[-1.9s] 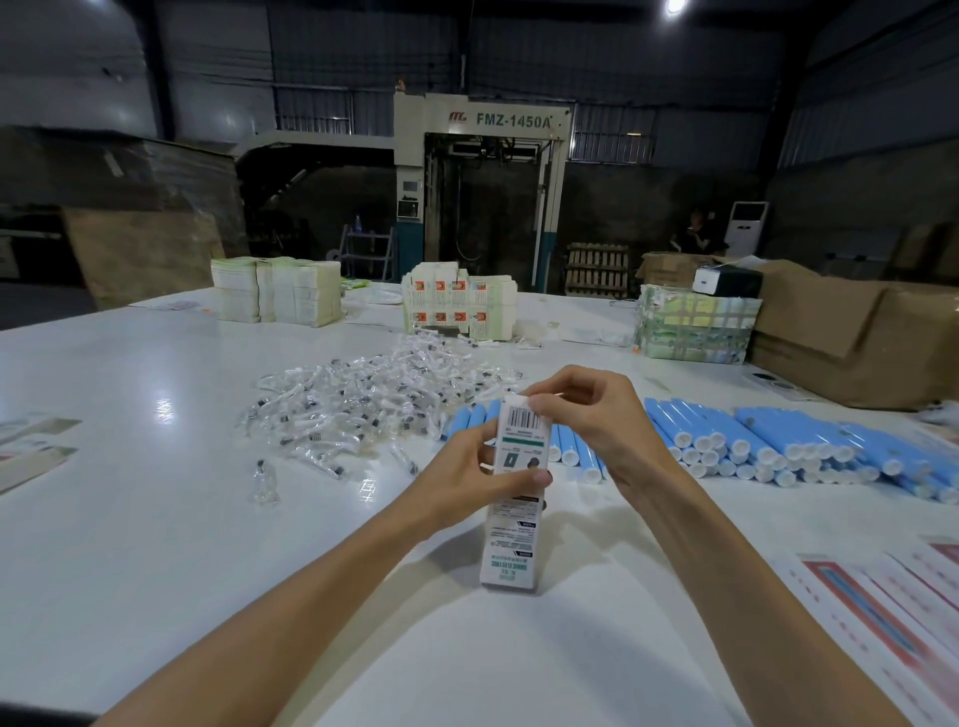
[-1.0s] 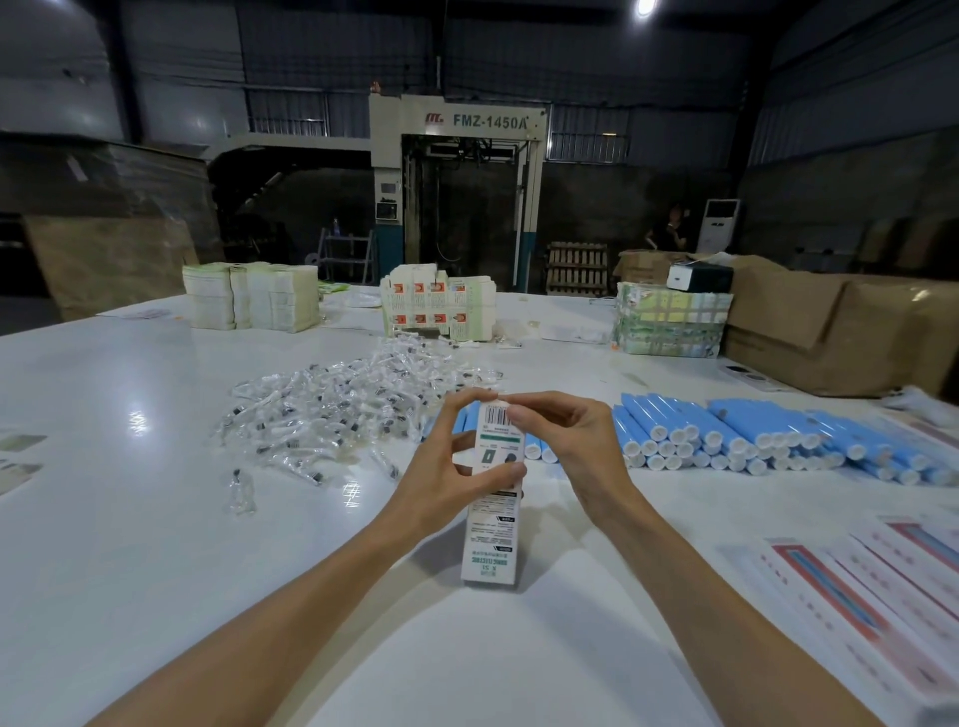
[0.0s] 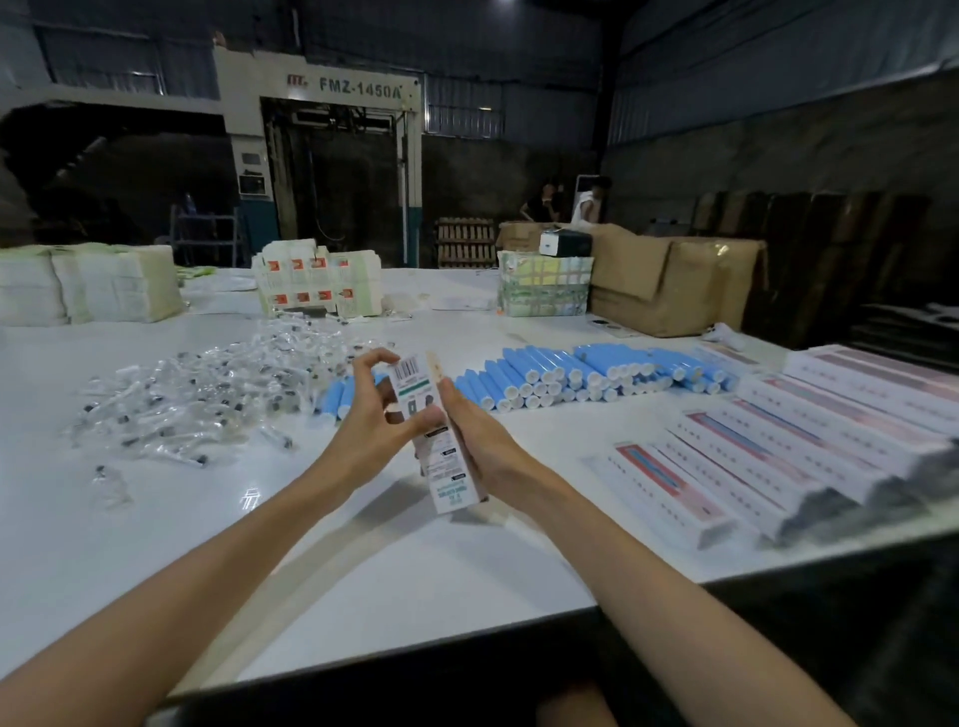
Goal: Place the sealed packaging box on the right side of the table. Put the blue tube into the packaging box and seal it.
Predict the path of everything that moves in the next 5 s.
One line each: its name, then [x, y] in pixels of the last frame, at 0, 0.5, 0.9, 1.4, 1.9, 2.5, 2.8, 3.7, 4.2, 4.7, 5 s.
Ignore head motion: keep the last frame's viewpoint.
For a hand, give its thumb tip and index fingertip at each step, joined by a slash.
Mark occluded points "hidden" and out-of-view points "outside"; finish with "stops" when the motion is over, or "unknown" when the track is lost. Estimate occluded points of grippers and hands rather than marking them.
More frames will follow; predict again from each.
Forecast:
white and pink packaging box: [437, 435] [651, 469] [704, 499] [715, 503] [603, 452] stops
white and pink packaging box: hidden hidden hidden hidden hidden outside outside [204, 418] [335, 433] stops
left hand: [433, 407]/[399, 364] [475, 462]/[462, 410] [465, 466]/[471, 432] [444, 451]/[454, 445] [345, 390]/[349, 393] outside outside [187, 356]/[229, 380] [318, 389]/[362, 401] [330, 383]/[362, 392] [339, 390]/[369, 392]
right hand: [438, 377]/[407, 398] [574, 412]/[595, 401] [617, 453]/[646, 441] [586, 432]/[615, 419] [345, 408]/[349, 415] [302, 437]/[313, 460] [292, 441]/[305, 466] [300, 434]/[310, 456] [417, 414]/[417, 407] [442, 426]/[438, 418] [474, 431]/[461, 425]

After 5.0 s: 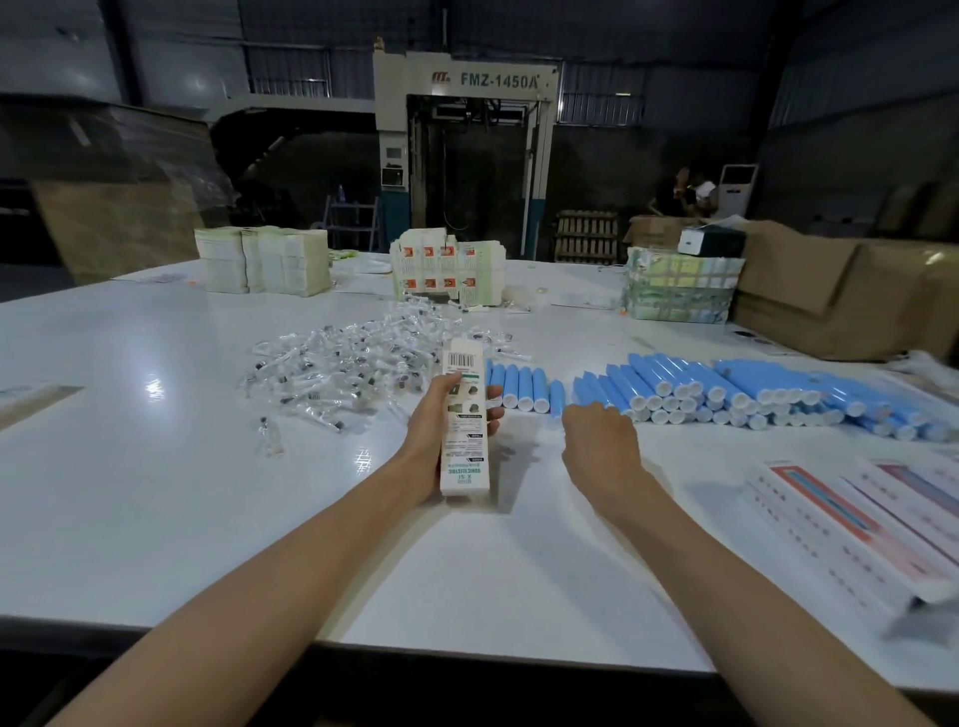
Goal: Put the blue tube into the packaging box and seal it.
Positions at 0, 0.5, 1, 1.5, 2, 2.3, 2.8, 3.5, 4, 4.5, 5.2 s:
white and pink packaging box: [465, 420] [492, 420] [490, 429] [477, 419] [364, 419] [350, 420] [446, 410] [507, 424] [504, 423] [501, 415] [505, 430]
blue tube: [578, 399] [598, 375] [537, 311] hidden hidden hidden hidden hidden hidden hidden hidden
clear-wrapped brush head: hidden hidden hidden hidden hidden hidden [498, 368] [515, 318] hidden hidden hidden
left hand: [464, 378]/[492, 383] [498, 394]/[497, 384] [504, 397]/[500, 382] [489, 385]/[491, 372] [360, 383]/[371, 379] [346, 384]/[359, 380] [449, 384]/[444, 371] [520, 390]/[502, 370] [514, 390]/[499, 369] [508, 380]/[473, 331] [515, 389]/[502, 347]
right hand: [594, 439]/[580, 429] [601, 387]/[606, 391] [540, 293]/[568, 282] [504, 344]/[508, 342] [430, 390]/[430, 385] [405, 418]/[405, 421] [515, 381]/[499, 359] [515, 315]/[520, 289] [519, 331]/[509, 330] [514, 374]/[516, 337] [536, 352]/[527, 358]

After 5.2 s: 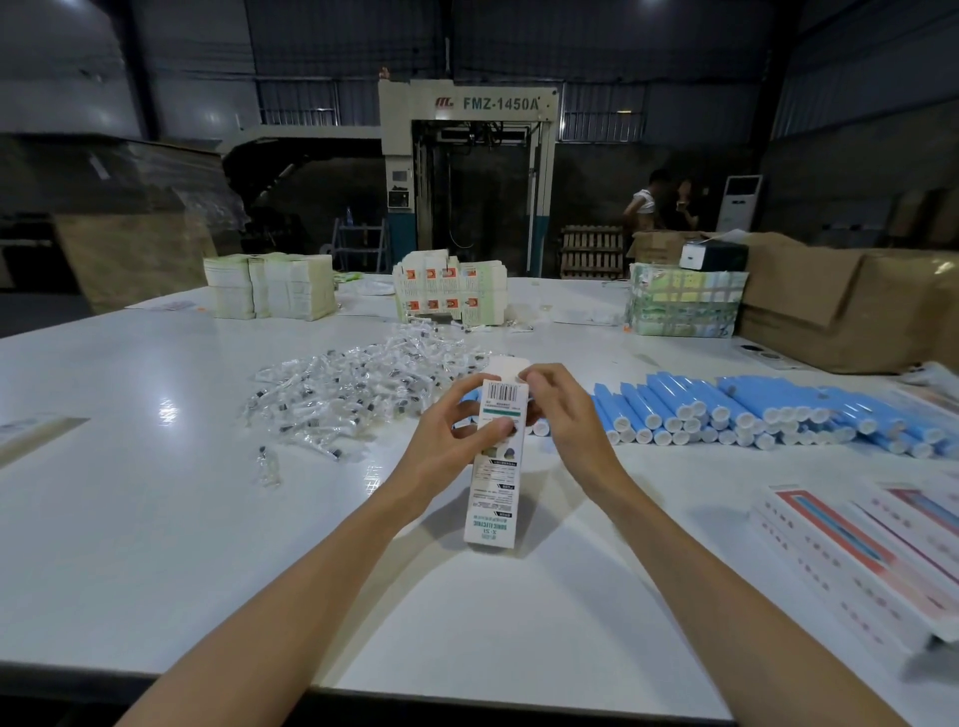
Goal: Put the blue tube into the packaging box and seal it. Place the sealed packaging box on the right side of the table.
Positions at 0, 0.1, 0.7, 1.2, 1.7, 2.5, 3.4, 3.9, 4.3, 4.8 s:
white and pink packaging box: [498, 460] [501, 464] [503, 476] [502, 472] [502, 478] [499, 470] [507, 453] [556, 475] [798, 476] [939, 549]
left hand: [509, 416]/[495, 373] [514, 420]/[503, 375] [518, 428]/[509, 387] [519, 423]/[507, 382] [524, 433]/[496, 377] [514, 424]/[497, 375] [498, 420]/[472, 391] [527, 444]/[503, 403] [558, 505]/[570, 491] [547, 508]/[565, 515]
right hand: [530, 378]/[521, 384] [545, 368]/[538, 375] [535, 383]/[533, 383] [529, 378]/[526, 383] [533, 388]/[530, 391] [513, 395]/[507, 380] [512, 395]/[487, 409] [540, 429]/[529, 440] [733, 437]/[762, 424] [823, 507]/[865, 486]

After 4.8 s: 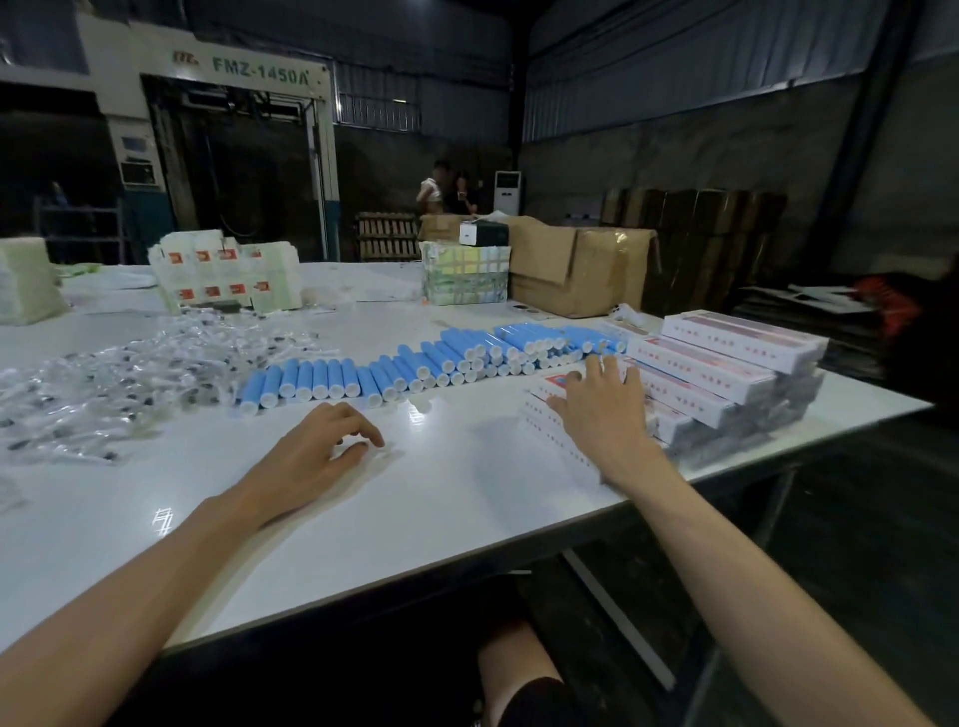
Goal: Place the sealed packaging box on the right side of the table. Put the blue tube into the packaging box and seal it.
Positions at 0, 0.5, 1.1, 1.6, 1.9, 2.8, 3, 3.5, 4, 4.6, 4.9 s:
white and pink packaging box: [617, 408] [576, 406] stops
white and pink packaging box: outside outside outside outside outside [150, 331] [266, 333] [274, 360] [264, 354] [278, 346] [285, 345]
blue tube: hidden hidden hidden hidden hidden hidden hidden hidden [363, 370] [369, 394] [362, 309]
left hand: [364, 447]/[380, 447] [343, 410]/[349, 428] [262, 393]/[258, 421] outside outside [153, 355]/[139, 360] [247, 358]/[258, 375] [282, 368]/[273, 376] [259, 359]/[251, 365] [281, 362]/[268, 362] [295, 361]/[279, 356]
right hand: [552, 392]/[575, 374] [421, 362]/[428, 361] [288, 397]/[290, 420] [268, 406]/[273, 429] [261, 409]/[268, 433] [265, 402]/[265, 424] [282, 367]/[272, 377] [318, 357]/[318, 372] [379, 400]/[362, 397] [382, 402]/[380, 406] [369, 290]/[369, 297]

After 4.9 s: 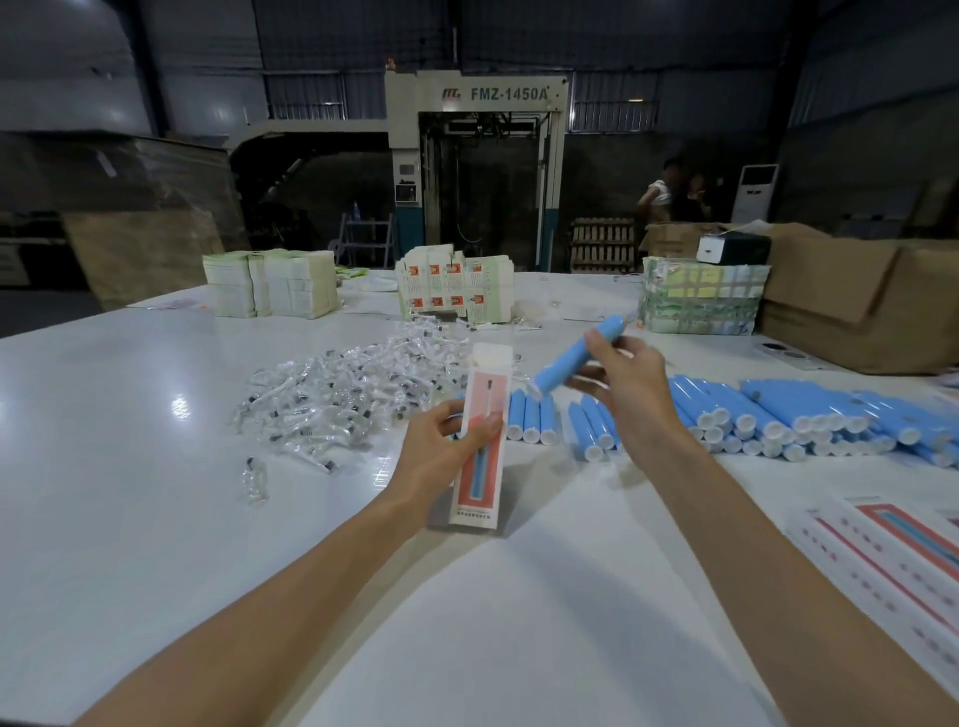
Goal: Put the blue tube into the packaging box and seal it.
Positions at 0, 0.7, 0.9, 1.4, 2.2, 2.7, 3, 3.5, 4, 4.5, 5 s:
white and pink packaging box: [482, 441] [484, 449] [473, 444] [376, 443] [307, 439] [447, 432] [505, 441] [501, 445] [488, 444] [498, 441] [514, 457]
blue tube: [577, 355] [534, 349] [515, 357] hidden hidden hidden hidden hidden hidden hidden hidden
clear-wrapped brush head: hidden hidden hidden hidden [376, 442] [536, 402] [571, 345] [525, 343] hidden hidden hidden
left hand: [494, 409]/[479, 397] [508, 411]/[491, 392] [500, 406]/[485, 391] [401, 409]/[395, 404] [333, 411]/[318, 403] [470, 402]/[447, 389] [527, 410]/[506, 401] [535, 408]/[512, 396] [521, 412]/[502, 401] [530, 413]/[490, 352] [533, 420]/[504, 370]
right hand: [589, 333]/[587, 341] [523, 349]/[535, 325] [513, 359]/[511, 354] [460, 407]/[448, 402] [382, 428]/[390, 442] [539, 402]/[536, 348] [570, 344]/[577, 308] [525, 339]/[529, 322] [543, 367]/[542, 347] [530, 402]/[533, 354] [535, 409]/[529, 383]

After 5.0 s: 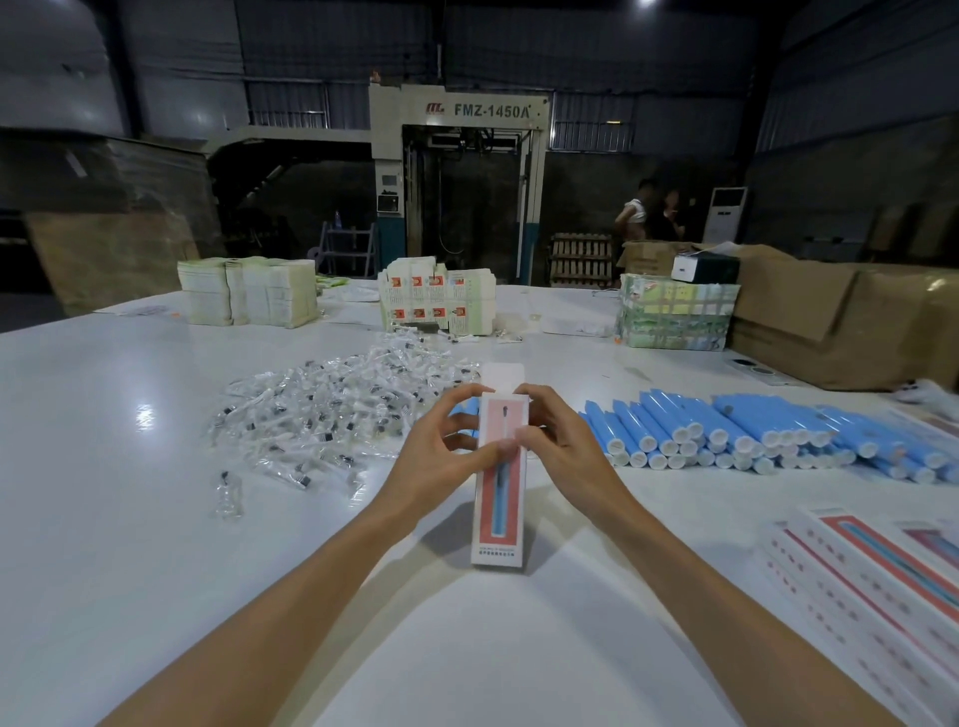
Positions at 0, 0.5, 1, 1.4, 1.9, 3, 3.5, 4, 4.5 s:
white and pink packaging box: [501, 475] [504, 489] [513, 507] [518, 500] [515, 502] [516, 506] [507, 522] stops
left hand: [516, 435]/[487, 385] [522, 446]/[500, 398] [532, 458]/[512, 405] [536, 456]/[511, 404] [538, 454]/[506, 399] [530, 453]/[505, 395] [499, 423]/[496, 420] [497, 421]/[491, 430] [497, 420]/[496, 423]
right hand: [517, 424]/[512, 398] [547, 393]/[531, 389] [551, 401]/[541, 401] [554, 377]/[537, 391] [545, 401]/[533, 401] [528, 413]/[522, 406] [514, 425]/[508, 421] [513, 421]/[506, 426] [515, 425]/[508, 432]

